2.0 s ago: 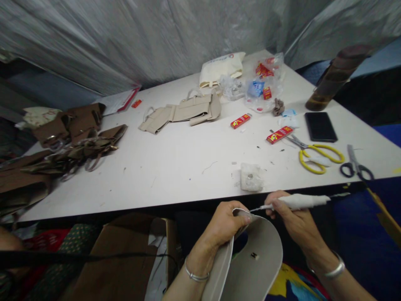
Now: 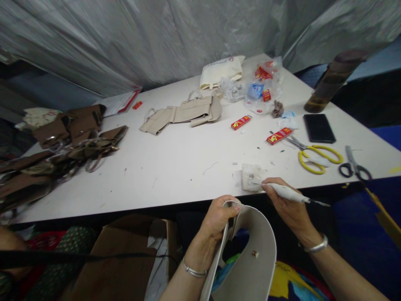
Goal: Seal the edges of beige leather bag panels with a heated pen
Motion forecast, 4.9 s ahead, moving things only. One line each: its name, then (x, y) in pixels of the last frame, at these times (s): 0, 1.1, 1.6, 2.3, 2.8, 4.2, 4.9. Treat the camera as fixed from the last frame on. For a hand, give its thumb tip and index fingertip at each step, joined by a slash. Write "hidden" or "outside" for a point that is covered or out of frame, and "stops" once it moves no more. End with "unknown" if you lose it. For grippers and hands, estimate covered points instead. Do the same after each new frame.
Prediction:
white wrapped heated pen: (288, 193) (279, 194) (302, 228) (255, 298) (283, 283) (233, 285) (244, 256)
beige leather bag: (243, 253) (246, 257) (243, 266) outside outside (196, 265) (193, 265)
left hand: (246, 208)/(239, 207) (249, 210)/(243, 210) (244, 213)/(239, 213) (202, 255)/(205, 261) (99, 297)/(107, 293) (160, 260)/(164, 260) (149, 282)/(151, 284)
right hand: (263, 186)/(262, 186) (257, 197)/(256, 202) (267, 210)/(260, 206) (219, 259)/(219, 265) (246, 262)/(253, 253) (236, 269)/(215, 272) (228, 250)/(234, 241)

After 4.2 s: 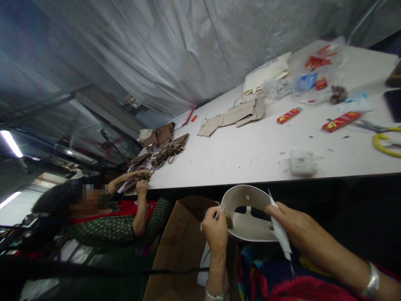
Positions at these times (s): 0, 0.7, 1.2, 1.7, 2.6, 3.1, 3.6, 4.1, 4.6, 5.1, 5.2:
white wrapped heated pen: (280, 231) (291, 215) (317, 233) (309, 227) (366, 179) (351, 167) (350, 168) (345, 178) (328, 172) (354, 166) (352, 166)
beige leather bag: (247, 215) (246, 213) (253, 246) (254, 246) (273, 218) (289, 218) (289, 223) (294, 227) (302, 228) (289, 220) (287, 220)
left hand: (222, 208)/(223, 211) (217, 215)/(217, 219) (196, 218)/(198, 220) (278, 213)/(289, 202) (290, 186)/(284, 188) (296, 193)/(294, 192) (299, 195)/(296, 195) (304, 199)/(304, 198) (311, 203)/(309, 203) (294, 192)/(290, 192) (293, 192)/(288, 192)
right hand: (283, 223)/(264, 218) (275, 209)/(281, 204) (278, 215)/(288, 212) (281, 207)/(286, 207) (325, 166)/(327, 169) (317, 160)/(317, 165) (316, 161)/(319, 164) (315, 177)/(316, 188) (306, 176)/(317, 189) (321, 160)/(320, 164) (318, 159)/(318, 163)

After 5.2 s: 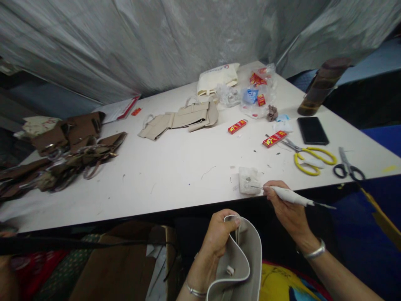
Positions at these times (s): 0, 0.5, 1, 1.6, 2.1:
white wrapped heated pen: (291, 196) (286, 195) (276, 204) (279, 224) (289, 227)
beige leather bag: (239, 263) (238, 267) (240, 271) (237, 270) (242, 274)
right hand: (265, 187)/(264, 189) (262, 188)/(262, 189) (253, 208)/(255, 214) (250, 219)/(252, 226) (262, 215)/(255, 207)

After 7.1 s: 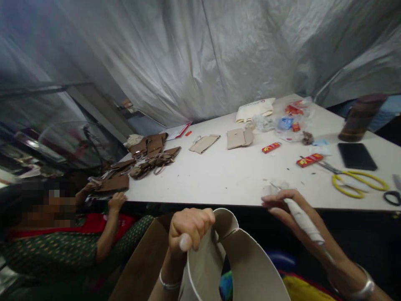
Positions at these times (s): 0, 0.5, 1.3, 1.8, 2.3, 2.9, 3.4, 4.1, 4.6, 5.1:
white wrapped heated pen: (303, 221) (296, 245) (310, 246) (316, 250) (298, 254) (308, 239) (329, 209) (314, 200) (328, 200) (315, 217)
beige leather bag: (233, 261) (276, 284) (277, 271) (274, 273) (255, 270) (271, 249) (280, 249) (279, 251) (275, 257) (276, 260)
left hand: (186, 249)/(194, 251) (274, 268)/(248, 263) (245, 228)/(243, 245) (220, 214)/(236, 230) (264, 225)/(271, 227) (270, 224)/(267, 224) (284, 224)/(277, 225) (275, 227)/(277, 226) (278, 229)/(278, 228) (283, 232)/(282, 231)
right hand: (271, 206)/(275, 199) (272, 237)/(279, 229) (282, 229)/(288, 230) (280, 229)/(287, 227) (274, 231)/(274, 231) (283, 216)/(284, 217) (300, 196)/(302, 199) (292, 192)/(293, 194) (299, 192)/(300, 195) (293, 212)/(292, 220)

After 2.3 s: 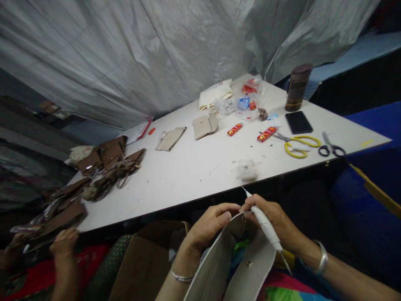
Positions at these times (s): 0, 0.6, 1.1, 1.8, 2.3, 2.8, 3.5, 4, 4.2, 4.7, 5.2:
white wrapped heated pen: (267, 227) (273, 209) (285, 176) (274, 171) (283, 169) (276, 186) (272, 187) (277, 170) (271, 168) (270, 174) (265, 181)
beige leather bag: (232, 261) (246, 229) (254, 226) (253, 227) (252, 234) (252, 237) (254, 228) (249, 227) (248, 227) (244, 234) (245, 235)
left hand: (233, 214)/(242, 210) (242, 206)/(240, 206) (254, 202)/(249, 203) (248, 205)/(249, 204) (251, 207)/(251, 205) (255, 208)/(254, 208) (253, 209)/(251, 209) (243, 200)/(240, 203) (242, 201)/(239, 204) (242, 201)/(240, 204) (244, 203)/(243, 204)
right hand: (245, 213)/(245, 213) (251, 196)/(253, 196) (262, 172)/(265, 173) (255, 170)/(257, 171) (261, 168)/(263, 170) (259, 188)/(260, 195) (256, 187)/(261, 199) (259, 168)/(259, 170) (255, 168)/(256, 170) (254, 173)/(255, 171) (250, 185)/(253, 192)

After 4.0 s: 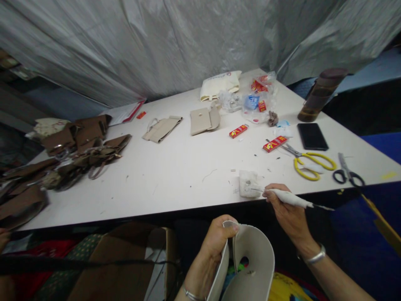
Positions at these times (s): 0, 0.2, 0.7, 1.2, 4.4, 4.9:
white wrapped heated pen: (291, 198) (282, 194) (280, 201) (272, 209) (297, 190) (274, 205)
beige leather bag: (245, 264) (244, 266) (239, 277) (241, 279) (248, 236) (244, 238)
small white glue tube: (312, 166) (312, 166) (312, 166) (312, 166) (280, 177) (256, 187)
left hand: (241, 227)/(236, 226) (241, 228)/(235, 227) (241, 230)/(236, 228) (244, 234)/(239, 230) (243, 220)/(237, 222) (239, 216)/(235, 222)
right hand: (267, 191)/(266, 192) (262, 189)/(262, 191) (260, 195)/(260, 193) (254, 212)/(254, 218) (281, 183)/(277, 173) (270, 193)/(257, 189)

